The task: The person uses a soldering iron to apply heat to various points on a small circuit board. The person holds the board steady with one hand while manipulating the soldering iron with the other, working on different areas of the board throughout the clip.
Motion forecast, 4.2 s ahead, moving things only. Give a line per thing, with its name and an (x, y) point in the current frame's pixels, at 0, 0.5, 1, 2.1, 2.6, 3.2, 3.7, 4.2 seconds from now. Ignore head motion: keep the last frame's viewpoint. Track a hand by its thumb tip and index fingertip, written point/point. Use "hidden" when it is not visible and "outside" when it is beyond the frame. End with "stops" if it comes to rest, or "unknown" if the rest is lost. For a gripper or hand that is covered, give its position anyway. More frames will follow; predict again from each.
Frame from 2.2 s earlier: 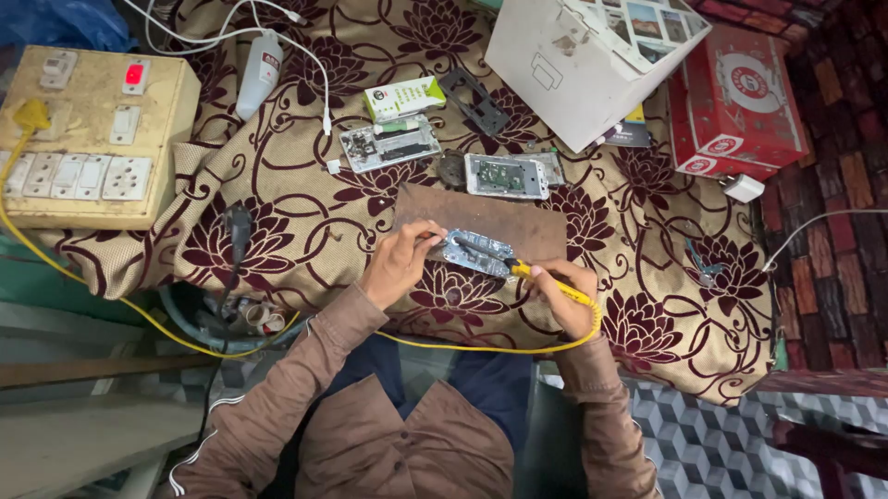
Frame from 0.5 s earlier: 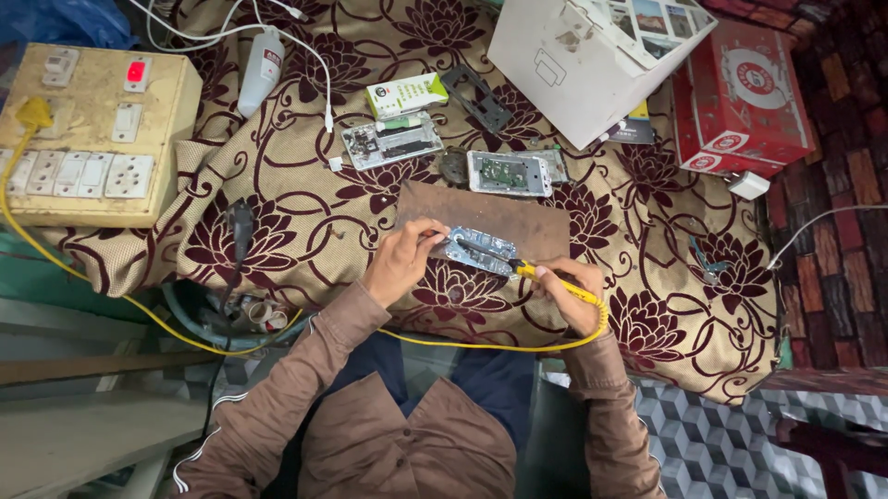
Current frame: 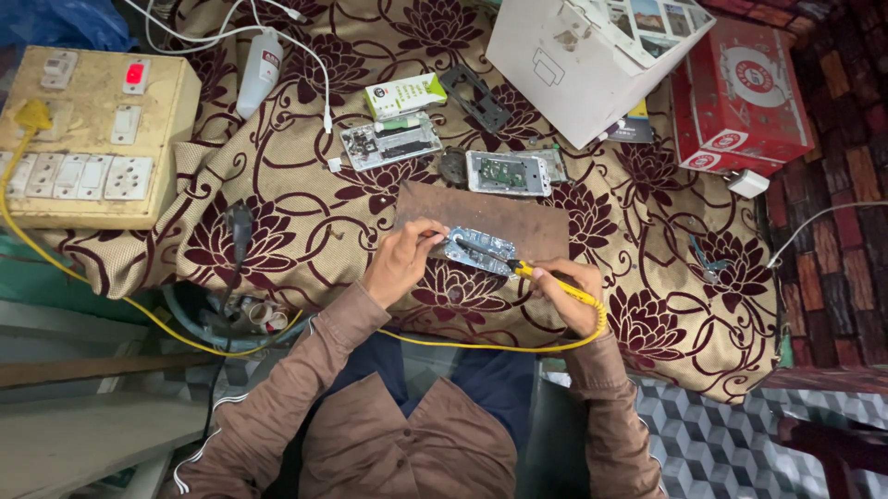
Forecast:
yellow soldering iron: (526, 270) (525, 271) (521, 271) (527, 268) (531, 267) (537, 268) (555, 264) (581, 301)
right hand: (538, 274)/(528, 268) (536, 271)/(527, 275) (532, 271)/(522, 273) (540, 268)/(530, 269) (543, 268)/(534, 272) (552, 267)/(540, 272) (572, 260)/(558, 268) (598, 301)/(583, 299)

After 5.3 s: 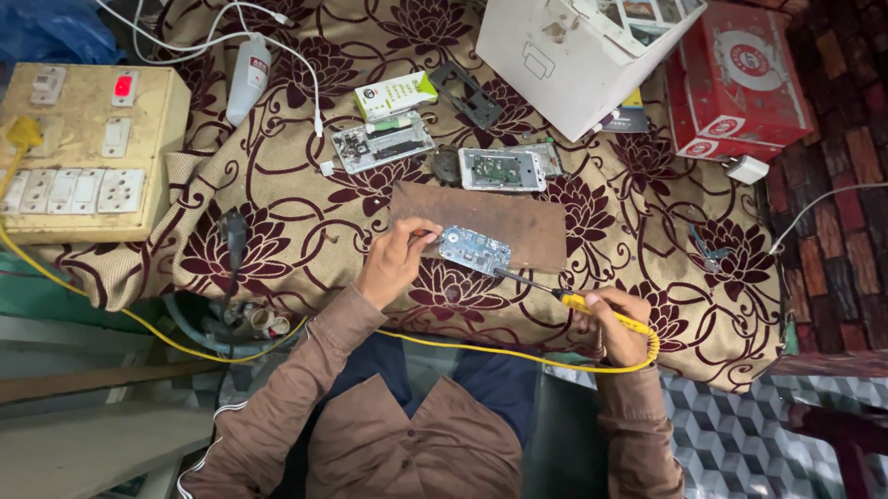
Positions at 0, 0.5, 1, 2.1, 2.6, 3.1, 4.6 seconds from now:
yellow soldering iron: (574, 301) (574, 300) (575, 298) (525, 263) (524, 267) (522, 268) (575, 273)
right hand: (590, 299)/(578, 302) (590, 299)/(578, 300) (592, 299)/(581, 302) (535, 272)/(529, 261) (537, 267)/(529, 270) (526, 277)/(523, 271) (592, 265)/(585, 274)

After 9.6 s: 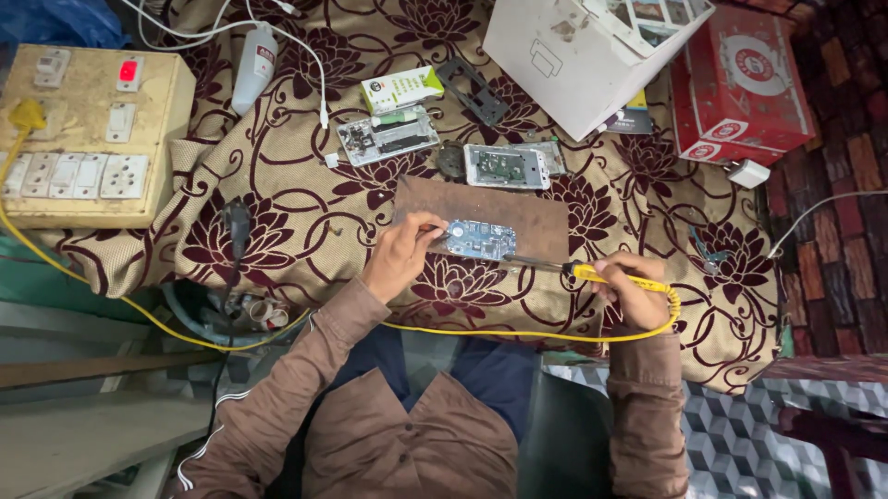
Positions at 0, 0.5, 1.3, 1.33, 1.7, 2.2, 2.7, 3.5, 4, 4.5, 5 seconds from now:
yellow soldering iron: (584, 272) (590, 266) (586, 268) (586, 269) (590, 268) (597, 265) (533, 264) (506, 277) (519, 270) (510, 269) (509, 271)
right hand: (603, 268)/(592, 272) (609, 262)/(599, 267) (606, 264)/(597, 267) (604, 265)/(595, 268) (607, 265)/(599, 272) (615, 259)/(601, 265) (540, 274)/(539, 262) (510, 289)/(511, 278) (531, 274)/(527, 273) (520, 275)/(514, 276) (519, 274)/(515, 274)

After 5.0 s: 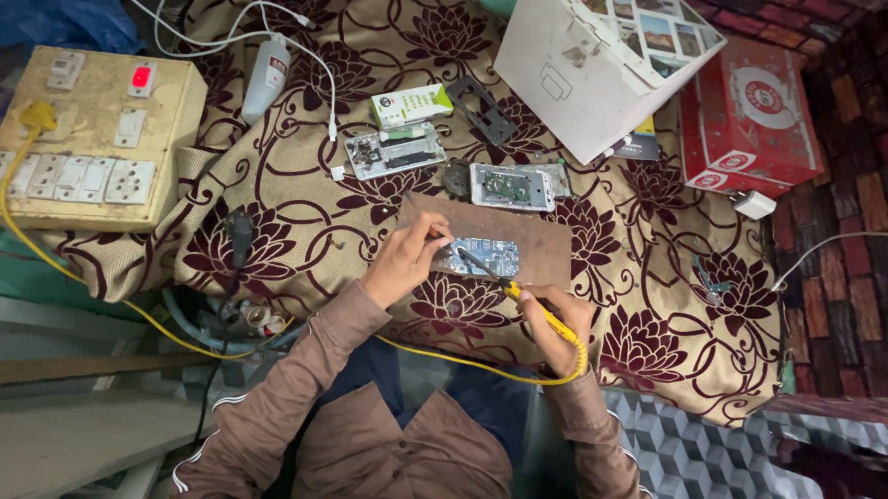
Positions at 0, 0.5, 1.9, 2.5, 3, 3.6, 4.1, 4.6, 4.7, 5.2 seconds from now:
yellow soldering iron: (516, 291) (520, 289) (519, 289) (520, 292) (523, 291) (527, 289) (524, 288) (544, 285) (564, 282) (597, 296)
right hand: (526, 295)/(521, 294) (530, 295)/(524, 290) (528, 293)/(522, 290) (527, 297)/(521, 291) (533, 299)/(524, 293) (539, 295)/(531, 294) (537, 292)/(528, 289) (561, 285)/(550, 289) (582, 282)/(570, 285) (614, 294)/(606, 300)

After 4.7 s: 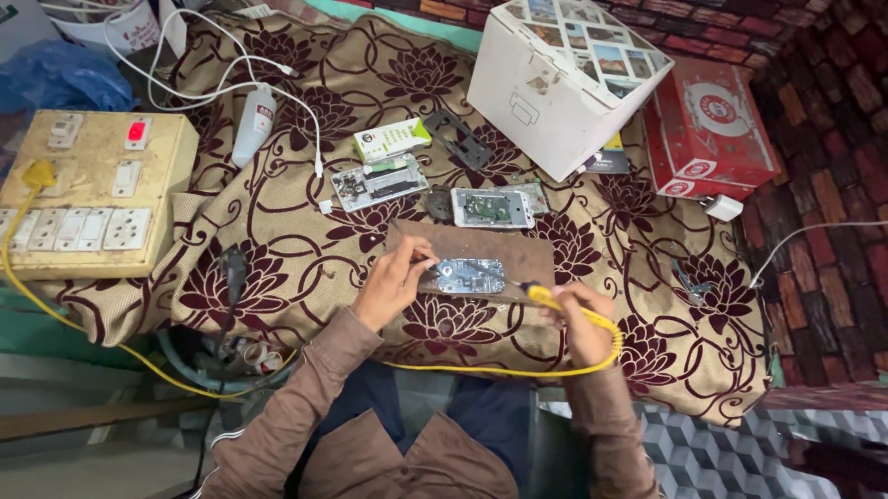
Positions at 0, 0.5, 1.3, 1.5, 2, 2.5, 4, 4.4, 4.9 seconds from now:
yellow soldering iron: (541, 295) (573, 306) (569, 304) (571, 303) (569, 304) (570, 305) (560, 305) stops
right hand: (558, 294)/(548, 297) (588, 302)/(582, 310) (582, 300)/(577, 304) (585, 299)/(580, 303) (583, 300)/(577, 307) (584, 300)/(578, 307) (574, 303)/(569, 309) stops

